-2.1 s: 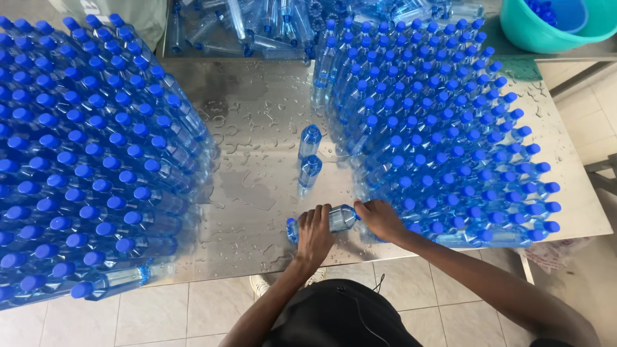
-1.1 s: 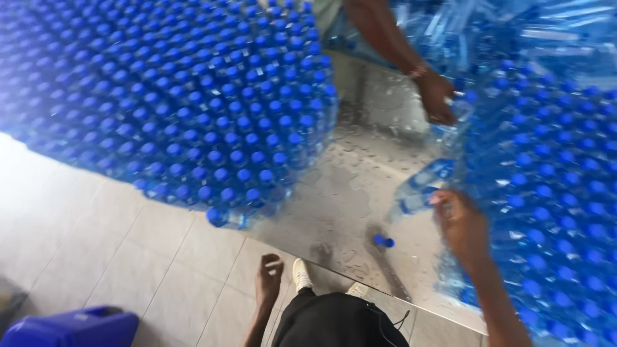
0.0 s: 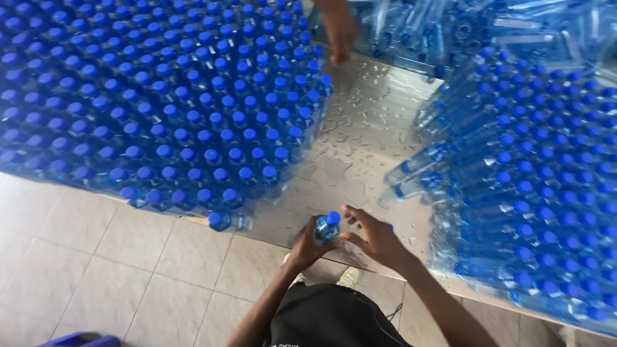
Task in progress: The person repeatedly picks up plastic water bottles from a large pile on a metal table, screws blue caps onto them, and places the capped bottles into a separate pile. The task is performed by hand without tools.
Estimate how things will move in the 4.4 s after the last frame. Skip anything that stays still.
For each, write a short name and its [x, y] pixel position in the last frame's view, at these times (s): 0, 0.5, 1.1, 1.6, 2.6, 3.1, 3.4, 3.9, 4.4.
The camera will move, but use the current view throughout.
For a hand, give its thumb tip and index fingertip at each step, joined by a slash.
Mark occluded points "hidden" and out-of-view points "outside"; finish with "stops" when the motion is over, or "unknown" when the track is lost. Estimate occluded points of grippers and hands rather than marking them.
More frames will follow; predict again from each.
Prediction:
clear blue bottle with blue cap: [326, 228] [363, 231] [413, 244] [405, 233] [473, 218] hidden hidden hidden hidden
clear blue bottle with blue cap: hidden hidden hidden hidden hidden hidden [272, 181] [300, 211] [338, 218]
left hand: [341, 246]/[326, 218] [354, 243]/[362, 216] [381, 261]/[389, 234] [390, 238]/[408, 226] [453, 247]/[442, 201] [319, 266]/[314, 251] [279, 244]/[270, 231] [309, 228]/[275, 199] [343, 228]/[336, 206]
right hand: [343, 236]/[344, 208] [386, 218]/[395, 241] [404, 242]/[414, 243] [422, 234]/[427, 254] [462, 216]/[468, 206] [414, 216]/[408, 206] [273, 195]/[285, 173] [301, 226]/[310, 199] [349, 221]/[357, 209]

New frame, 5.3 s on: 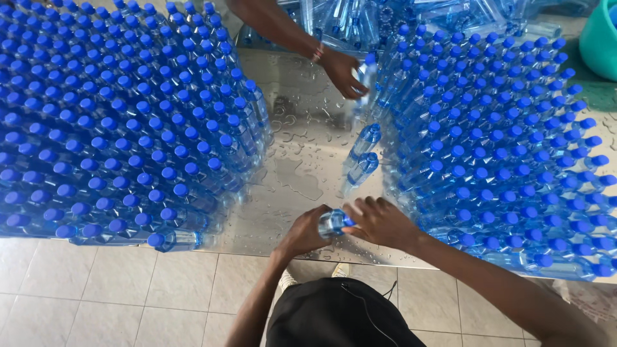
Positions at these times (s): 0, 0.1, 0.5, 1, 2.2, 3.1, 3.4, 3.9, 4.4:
clear blue bottle with blue cap: [333, 224] [334, 232] [333, 228] [339, 226] [422, 199] hidden hidden hidden hidden
clear blue bottle with blue cap: hidden hidden hidden hidden hidden [231, 181] [263, 207] [295, 208] [326, 225]
left hand: [333, 241]/[335, 213] [332, 247]/[339, 220] [340, 242]/[338, 219] [343, 235]/[352, 220] [363, 238]/[355, 205] [240, 260]/[228, 245] [274, 234]/[241, 199] [309, 221]/[296, 198] [328, 237]/[324, 215]
right hand: [343, 229]/[351, 207] [346, 239]/[354, 217] [365, 217]/[362, 207] [376, 216]/[389, 242] [429, 194]/[438, 188] [224, 194]/[237, 169] [274, 230]/[277, 191] [308, 208]/[300, 196] [340, 214]/[350, 215]

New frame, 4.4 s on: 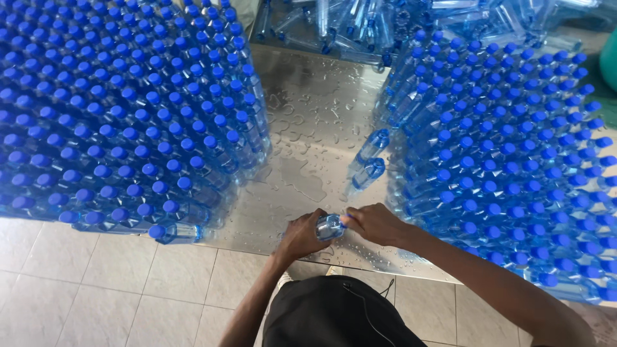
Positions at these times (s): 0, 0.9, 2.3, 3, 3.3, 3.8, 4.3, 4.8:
clear blue bottle with blue cap: [328, 228] [281, 218] [344, 235] [352, 231] [373, 241] [384, 247] [420, 224] hidden
left hand: [329, 241]/[327, 218] [291, 221]/[285, 209] [353, 251]/[357, 227] [356, 237]/[366, 222] [374, 256]/[382, 232] [390, 258]/[390, 237] [353, 246]/[349, 214] [235, 264]/[224, 252]
right hand: [343, 219]/[353, 221] [365, 228]/[366, 215] [385, 228]/[390, 247] [393, 222]/[396, 243] [404, 236]/[412, 245] [413, 236]/[417, 241] [425, 226]/[430, 218] [253, 226]/[254, 216]

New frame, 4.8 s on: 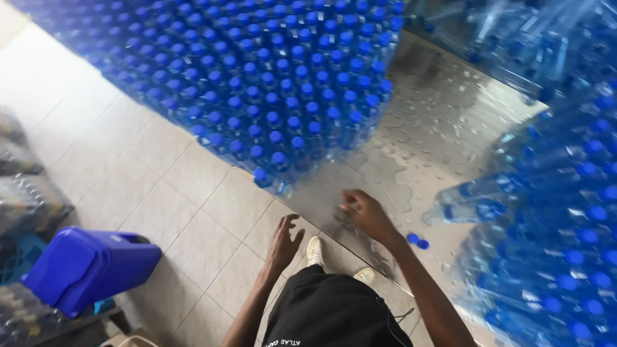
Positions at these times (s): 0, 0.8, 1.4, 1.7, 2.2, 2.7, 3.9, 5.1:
clear blue bottle with blue cap: [270, 181] [313, 206] [400, 237] [413, 261] [451, 321] [447, 317] [505, 326] hidden
left hand: [303, 230]/[297, 215] [329, 217]/[314, 192] [395, 252]/[413, 226] [402, 274]/[425, 256] [427, 330]/[457, 314] [428, 331]/[455, 321] [484, 337]/[493, 304] [316, 235]/[319, 226]
right hand: [340, 207]/[342, 197] [336, 221]/[332, 202] [425, 260]/[448, 245] [425, 289]/[442, 279] [448, 344]/[470, 334] [462, 339]/[480, 330] [499, 326]/[516, 337] [515, 204]/[498, 186]

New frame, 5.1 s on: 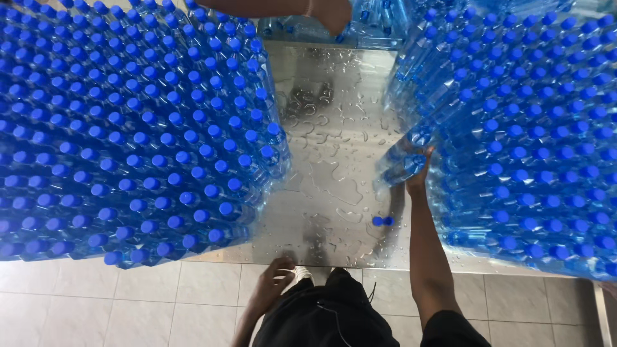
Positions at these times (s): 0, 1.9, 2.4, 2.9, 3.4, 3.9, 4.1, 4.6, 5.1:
clear blue bottle with blue cap: hidden hidden hidden hidden [233, 228] [251, 244] [285, 248] [330, 252] [359, 252]
uncapped clear blue bottle: [401, 171] [326, 181] stops
uncapped clear blue bottle: [401, 150] [328, 157] stops
pair of blue bottle caps: [383, 221] [394, 242] hidden hidden hidden hidden hidden hidden hidden
right hand: [433, 150]/[413, 141] [407, 235]/[399, 229] [580, 23]/[550, 20] [376, 235]/[362, 234] [254, 228]/[250, 212] [244, 254]/[257, 226] [280, 269]/[286, 232] [357, 264]/[353, 243] [392, 243]/[405, 273]

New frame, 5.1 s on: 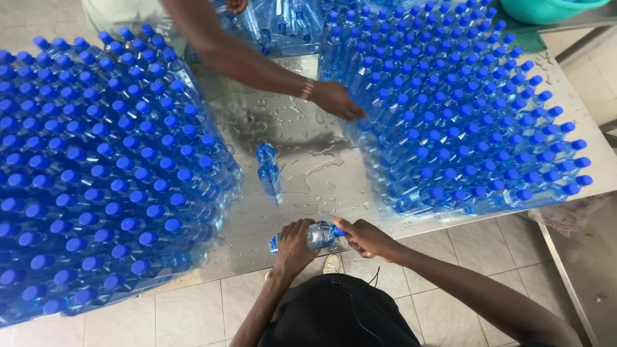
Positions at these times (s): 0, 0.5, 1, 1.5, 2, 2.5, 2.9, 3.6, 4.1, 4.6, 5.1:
clear blue bottle with blue cap: [309, 237] [316, 239] [295, 244] [289, 255] [307, 231] [355, 144] hidden hidden hidden hidden hidden
clear blue bottle with blue cap: hidden hidden hidden hidden hidden hidden hidden [246, 216] [269, 222] [295, 229] [304, 242]
left hand: [320, 245]/[316, 226] [323, 252]/[321, 229] [304, 259]/[298, 237] [280, 263]/[285, 260] [315, 231]/[312, 219] [301, 229]/[283, 203] [258, 284]/[244, 270] [262, 231]/[221, 208] [283, 232]/[267, 209] [302, 245]/[296, 218] [312, 261]/[319, 233]
right hand: [336, 221]/[354, 245] [335, 234]/[355, 243] [306, 216]/[324, 224] [300, 238]/[310, 238] [329, 209]/[334, 218] [364, 134]/[368, 136] [272, 174]/[268, 165] [255, 236]/[257, 198] [282, 223]/[269, 209] [303, 233]/[304, 212] [322, 224]/[328, 213]

